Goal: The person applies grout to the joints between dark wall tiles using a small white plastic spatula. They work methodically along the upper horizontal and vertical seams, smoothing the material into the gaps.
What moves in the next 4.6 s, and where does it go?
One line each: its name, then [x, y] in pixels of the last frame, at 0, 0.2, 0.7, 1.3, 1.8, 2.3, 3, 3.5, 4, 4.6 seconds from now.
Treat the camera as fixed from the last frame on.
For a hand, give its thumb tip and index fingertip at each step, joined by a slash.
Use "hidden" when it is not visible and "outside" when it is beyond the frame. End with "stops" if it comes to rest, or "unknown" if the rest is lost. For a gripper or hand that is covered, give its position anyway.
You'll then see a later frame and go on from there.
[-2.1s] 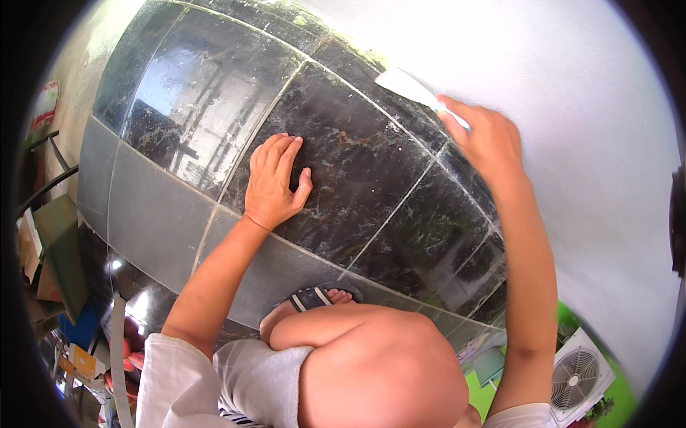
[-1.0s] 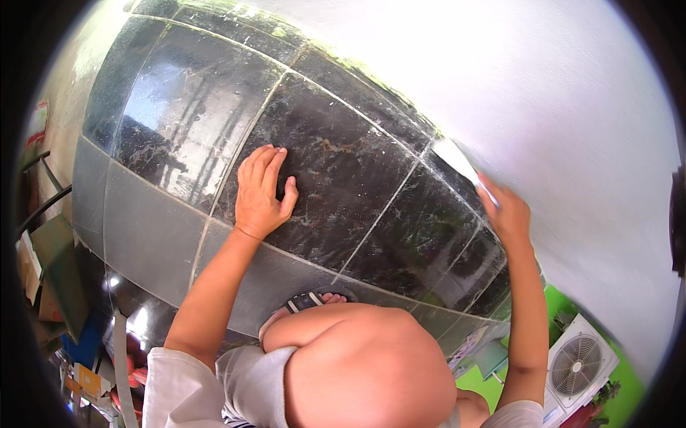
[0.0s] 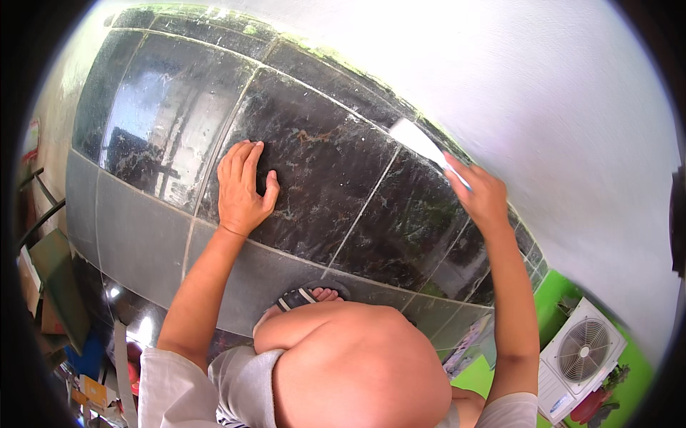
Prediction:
white putty spatula: [427, 147] [374, 109] [378, 137] [337, 128] [362, 196] [368, 202] [371, 196] [392, 165] [405, 166] [456, 182]
right hand: [448, 174]/[447, 154] [404, 142]/[400, 120] [409, 169]/[406, 147] [369, 159]/[362, 134] [371, 241]/[376, 212] [361, 250]/[378, 218] [362, 238]/[379, 210] [386, 205]/[392, 179] [405, 200]/[408, 179] [453, 209]/[456, 191]

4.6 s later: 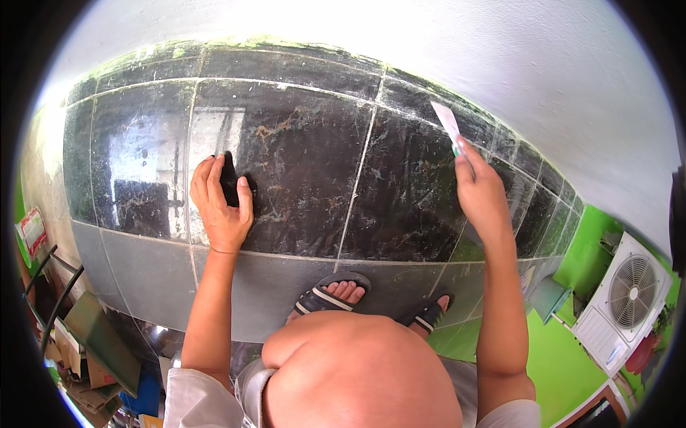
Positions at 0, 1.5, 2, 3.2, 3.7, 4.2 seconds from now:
white putty spatula: [451, 129] [346, 231] [344, 227] [474, 195] [462, 241] [458, 260]
right hand: [456, 162]/[455, 140] [357, 278]/[357, 246] [359, 272]/[358, 239] [478, 219]/[478, 205] [464, 261]/[467, 244] [460, 285]/[461, 268]

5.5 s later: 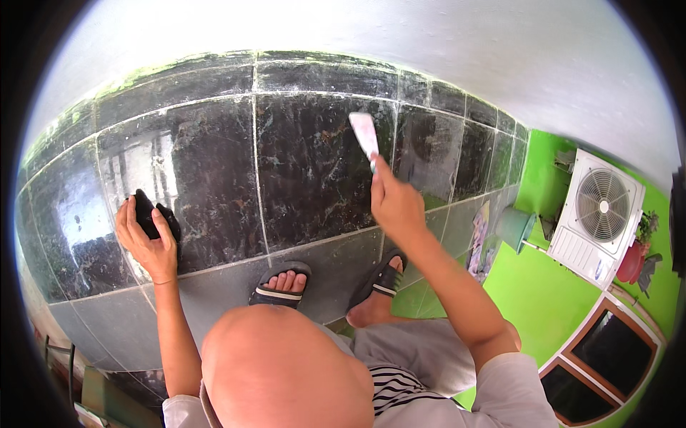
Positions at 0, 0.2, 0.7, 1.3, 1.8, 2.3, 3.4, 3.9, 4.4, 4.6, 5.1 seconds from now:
white putty spatula: [368, 141] [348, 207] [327, 218] [356, 224] [387, 237] [395, 231] [402, 226] [398, 231] [395, 232] [396, 231] [392, 248]
left hand: [150, 210]/[130, 196] [151, 210]/[130, 197] [151, 210]/[131, 195] [148, 208]/[130, 196] [147, 209]/[129, 196] [156, 204]/[133, 198] [143, 209]/[127, 196] [143, 209]/[126, 196] [141, 209]/[124, 197] [143, 210]/[124, 197] [136, 204]/[114, 192]
right hand: [374, 189]/[372, 167] [362, 241]/[359, 216] [340, 251]/[339, 221] [368, 259]/[368, 234] [401, 265]/[399, 242] [382, 266]/[387, 244] [425, 228]/[418, 219] [423, 225]/[415, 217] [421, 222]/[412, 214] [419, 224]/[409, 216] [410, 248]/[403, 239]

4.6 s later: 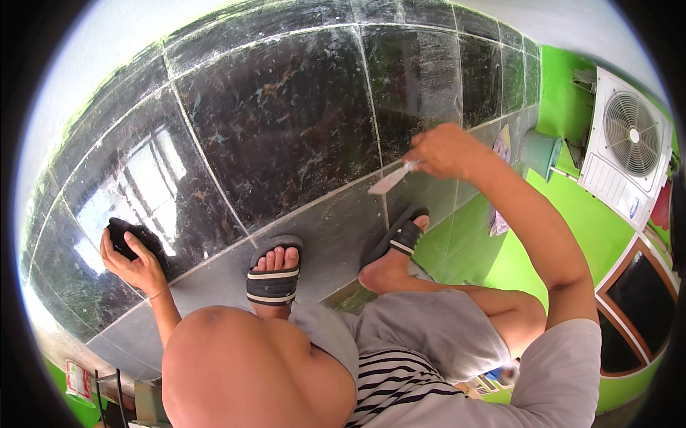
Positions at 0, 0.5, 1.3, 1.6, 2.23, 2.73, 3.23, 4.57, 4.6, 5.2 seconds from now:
white putty spatula: [396, 177] [396, 196] [400, 209] [395, 210] [401, 212] [394, 211] [395, 207] [399, 201] [397, 202] [391, 186]
left hand: [123, 232]/[104, 229] [117, 229]/[96, 227] [471, 290]/[415, 242] [477, 334]/[443, 325] [445, 277]/[422, 241] [439, 323]/[400, 296] [440, 322]/[408, 295] [435, 328]/[408, 301] [437, 330]/[409, 304] [434, 332]/[415, 304]
right hand: [422, 163]/[409, 156] [418, 192]/[408, 183] [422, 216]/[411, 205] [419, 217]/[406, 206] [420, 221]/[409, 211] [415, 224]/[409, 211] [417, 217]/[406, 208] [422, 216]/[414, 202] [423, 216]/[414, 202] [414, 198]/[404, 185]

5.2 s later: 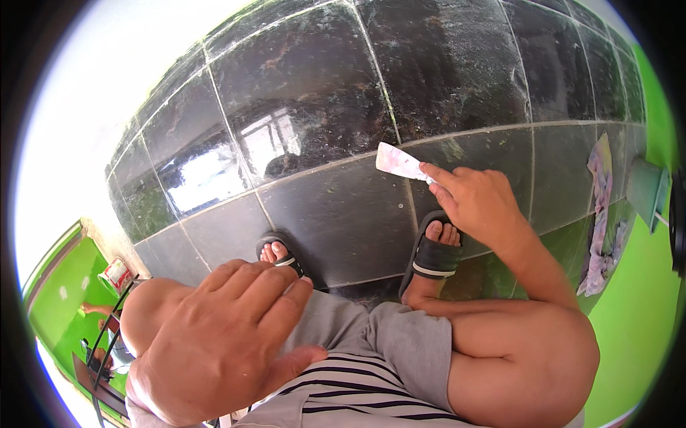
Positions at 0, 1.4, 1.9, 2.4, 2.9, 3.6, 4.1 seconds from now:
white putty spatula: [406, 166] [389, 112] [392, 138] [347, 152] [369, 151] [381, 150] [414, 144]
left hand: [323, 353]/[298, 290] [299, 340]/[281, 279] [300, 349]/[281, 287] [307, 360]/[288, 300] [308, 364]/[287, 304] [311, 364]/[293, 302] [307, 358]/[284, 299]
right hand: [437, 188]/[428, 169] [415, 125]/[408, 110] [422, 151]/[409, 137] [383, 165]/[371, 143] [408, 161]/[396, 141] [431, 168]/[419, 143] [448, 169]/[433, 146]

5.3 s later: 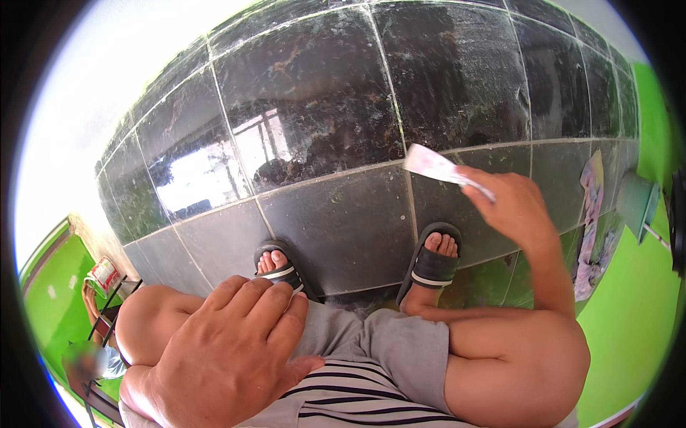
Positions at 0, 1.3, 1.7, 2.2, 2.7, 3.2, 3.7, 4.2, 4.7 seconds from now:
white putty spatula: [442, 169] [430, 144] [451, 162] [501, 154] [483, 141] [517, 147] [534, 145] [517, 138] [507, 104]
left hand: [321, 360]/[302, 304] [342, 362]/[326, 304] [337, 357]/[321, 300] [329, 353]/[317, 295] [340, 353]/[332, 297] [332, 347]/[320, 286] [333, 337]/[325, 276] [328, 330]/[318, 265] [300, 291]/[282, 226]
right hand: [472, 189]/[466, 167] [456, 179]/[455, 159] [474, 178]/[472, 160] [519, 175]/[513, 159] [506, 160]/[498, 145] [531, 165]/[528, 149] [540, 168]/[539, 156] [527, 169]/[524, 155] [527, 136]/[523, 122]

